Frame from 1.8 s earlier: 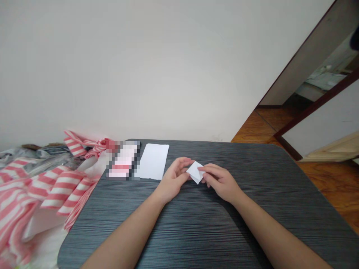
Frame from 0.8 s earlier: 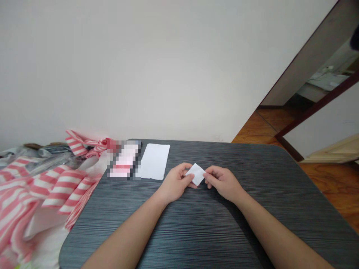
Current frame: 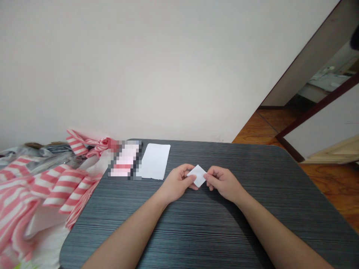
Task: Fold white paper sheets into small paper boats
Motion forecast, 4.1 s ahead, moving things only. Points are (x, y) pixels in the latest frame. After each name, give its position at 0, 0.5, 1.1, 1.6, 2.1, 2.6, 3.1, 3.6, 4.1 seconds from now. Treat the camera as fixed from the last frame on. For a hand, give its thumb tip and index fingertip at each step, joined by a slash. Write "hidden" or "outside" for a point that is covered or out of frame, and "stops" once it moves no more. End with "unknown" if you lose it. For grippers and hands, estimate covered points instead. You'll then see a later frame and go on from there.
small folded white paper: (198, 176) (198, 177) (201, 183) (202, 183) (202, 183) (197, 176) (197, 182) (197, 186) (200, 176)
left hand: (199, 177)/(199, 171) (200, 182)/(200, 181) (202, 186)/(202, 187) (201, 187)/(201, 189) (202, 187)/(202, 189) (200, 181)/(200, 179) (199, 174)/(200, 184) (199, 175)/(198, 186) (199, 176)/(200, 181)
right hand: (205, 176)/(209, 181) (204, 176)/(207, 182) (204, 176)/(200, 178) (205, 175)/(205, 181) (204, 175)/(205, 181) (203, 176)/(208, 186) (202, 180)/(208, 190) (201, 183)/(208, 192) (205, 175)/(211, 184)

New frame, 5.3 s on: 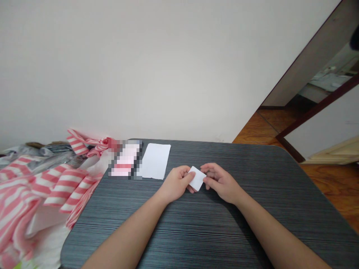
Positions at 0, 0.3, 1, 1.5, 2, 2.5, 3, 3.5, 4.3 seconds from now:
left hand: (198, 173)/(197, 178) (197, 173)/(198, 179) (198, 173)/(198, 181) (198, 174)/(200, 182) (198, 175)/(201, 180) (202, 181)/(203, 181) (201, 179)/(203, 183) stops
right hand: (204, 180)/(201, 171) (204, 182)/(200, 179) (203, 186)/(197, 183) (205, 177)/(202, 181) (205, 178)/(201, 180) (206, 174)/(205, 178) (206, 174)/(204, 177) (205, 176)/(203, 171) (204, 177)/(208, 184)

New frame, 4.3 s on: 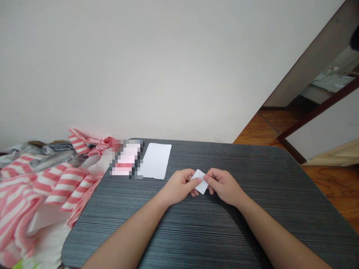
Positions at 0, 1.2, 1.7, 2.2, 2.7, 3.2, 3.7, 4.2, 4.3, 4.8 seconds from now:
left hand: (201, 179)/(201, 184) (198, 175)/(200, 185) (199, 177)/(199, 185) (197, 173)/(199, 182) (196, 172)/(196, 179) (201, 179)/(203, 180) (201, 181)/(201, 185) (199, 180)/(199, 182) (200, 181)/(200, 183) (201, 181)/(200, 186)
right hand: (204, 177)/(208, 185) (205, 177)/(210, 184) (204, 179)/(208, 189) (206, 176)/(210, 186) (207, 176)/(206, 185) (207, 178)/(203, 179) (205, 179)/(199, 175) (204, 178)/(199, 176) (204, 178)/(198, 177) (203, 179)/(197, 181)

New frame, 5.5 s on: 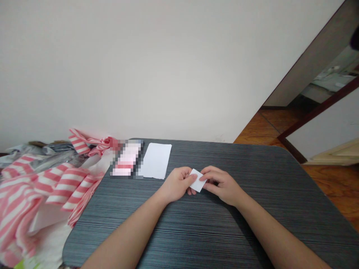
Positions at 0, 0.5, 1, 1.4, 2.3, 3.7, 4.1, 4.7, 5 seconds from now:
right hand: (204, 185)/(199, 182) (203, 186)/(198, 185) (203, 187)/(199, 187) (204, 180)/(204, 182) (204, 178)/(208, 187) (205, 178)/(209, 188) (205, 177)/(208, 186) (206, 177)/(209, 186) (204, 180)/(210, 190)

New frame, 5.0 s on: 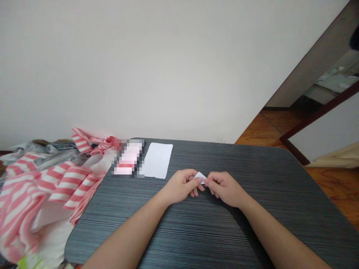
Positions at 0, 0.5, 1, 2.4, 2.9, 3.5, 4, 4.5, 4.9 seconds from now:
left hand: (203, 178)/(204, 184) (201, 176)/(202, 186) (200, 175)/(201, 184) (197, 173)/(199, 178) (202, 181)/(203, 170) (206, 189)/(203, 182) (205, 185)/(203, 181) (203, 181)/(203, 178) (200, 177)/(202, 167)
right hand: (205, 180)/(211, 191) (206, 182)/(210, 192) (207, 180)/(210, 190) (211, 173)/(213, 181) (209, 177)/(214, 186) (204, 183)/(203, 180) (204, 182)/(201, 179) (206, 181)/(200, 177) (210, 177)/(201, 175)

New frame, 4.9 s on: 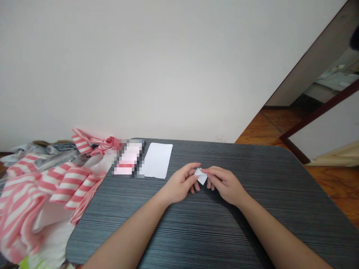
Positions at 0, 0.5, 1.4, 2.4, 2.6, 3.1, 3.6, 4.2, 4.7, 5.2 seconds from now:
small folded white paper: (201, 176) (198, 175) (200, 179) (201, 184) (202, 184) (203, 183) (202, 185) (201, 184) (201, 175) (201, 168)
left hand: (200, 176)/(202, 166) (203, 179)/(202, 175) (202, 182)/(204, 187) (205, 187)/(205, 194) (205, 187)/(204, 194) (203, 181)/(205, 193) (202, 179)/(202, 188) (201, 177)/(201, 186) (196, 169)/(197, 172) (190, 164)/(189, 165)
right hand: (210, 176)/(201, 174) (207, 181)/(200, 177) (205, 180)/(206, 186) (204, 182)/(206, 187) (205, 182)/(203, 185) (206, 180)/(205, 185) (205, 179)/(206, 186) (205, 178)/(205, 184) (210, 172)/(208, 175) (215, 168)/(212, 168)

